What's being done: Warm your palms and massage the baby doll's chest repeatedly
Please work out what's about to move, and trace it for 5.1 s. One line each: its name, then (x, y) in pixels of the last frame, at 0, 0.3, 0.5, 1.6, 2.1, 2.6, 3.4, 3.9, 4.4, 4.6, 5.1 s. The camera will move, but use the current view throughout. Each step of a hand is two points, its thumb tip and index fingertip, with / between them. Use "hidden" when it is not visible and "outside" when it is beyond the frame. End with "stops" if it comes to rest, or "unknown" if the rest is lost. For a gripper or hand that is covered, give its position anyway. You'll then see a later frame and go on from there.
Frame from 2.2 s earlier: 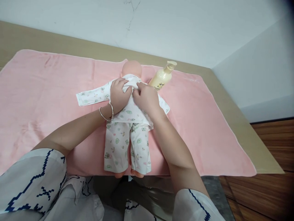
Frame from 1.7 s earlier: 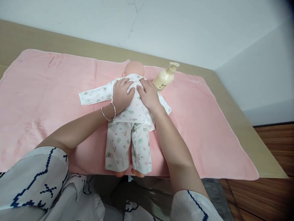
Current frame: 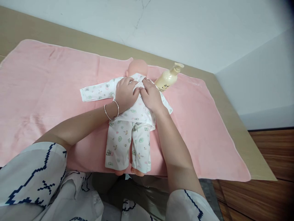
left hand: (136, 87)/(138, 84) (134, 87)/(136, 79) (136, 87)/(138, 83) (135, 86)/(135, 79) (135, 86)/(134, 79) (134, 87)/(136, 81) (137, 87)/(137, 85) (137, 87)/(136, 80) (134, 89)/(137, 84) (134, 89)/(135, 81) (134, 88)/(134, 80)
right hand: (141, 87)/(137, 81) (142, 89)/(137, 88) (141, 86)/(138, 80) (139, 87)/(139, 78) (139, 87)/(139, 78) (140, 90)/(138, 92) (141, 89)/(137, 90) (141, 92)/(136, 90) (141, 87)/(139, 81) (140, 91)/(136, 89) (143, 85)/(144, 76)

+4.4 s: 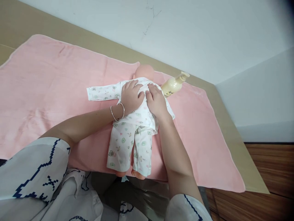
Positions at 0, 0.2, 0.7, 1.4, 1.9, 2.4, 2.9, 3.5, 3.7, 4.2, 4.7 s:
left hand: (141, 92)/(143, 87) (140, 92)/(142, 85) (141, 91)/(141, 83) (141, 90)/(139, 79) (143, 90)/(138, 77) (144, 91)/(140, 75) (151, 93)/(154, 72) (180, 58)/(181, 63) (181, 58)/(179, 63) (172, 61)/(174, 69) (157, 65)/(165, 72)
right hand: (148, 91)/(145, 85) (147, 94)/(142, 92) (150, 89)/(151, 80) (149, 89)/(148, 81) (148, 92)/(148, 82) (190, 83)/(210, 62) (178, 82)/(187, 67) (173, 85)/(181, 71) (174, 85)/(181, 71) (175, 86)/(181, 71) (171, 86)/(178, 72)

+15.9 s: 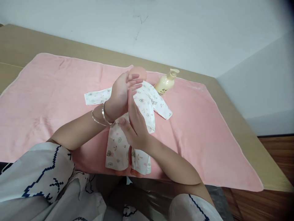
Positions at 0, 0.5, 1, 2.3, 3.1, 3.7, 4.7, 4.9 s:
left hand: (126, 71)/(137, 77) (134, 76)/(140, 73) (129, 74)/(131, 78) (129, 89)/(132, 86) (133, 91)/(134, 85) (133, 91)/(136, 88) (135, 91)/(136, 84) (136, 90)/(136, 85)
right hand: (119, 119)/(122, 88) (135, 99)/(118, 89) (132, 96)/(126, 89) (137, 92)/(138, 85) (139, 92)/(141, 85) (140, 89)/(139, 84) (138, 94)/(137, 92) (138, 92)/(139, 85)

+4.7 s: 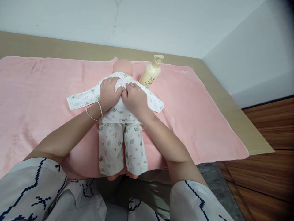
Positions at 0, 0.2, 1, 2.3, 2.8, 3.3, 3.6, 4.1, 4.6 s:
left hand: (121, 86)/(121, 79) (121, 85)/(121, 79) (121, 88)/(120, 81) (122, 89)/(123, 88) (121, 89)/(120, 81) (118, 85)/(118, 79) (120, 85)/(119, 80) (117, 89)/(119, 83) (136, 98)/(131, 83)
right hand: (124, 89)/(123, 87) (124, 87)/(124, 79) (126, 90)/(124, 84) (126, 88)/(127, 79) (126, 87)/(125, 81) (125, 87)/(120, 79) (125, 88)/(120, 81) (122, 91)/(119, 93) (133, 85)/(130, 91)

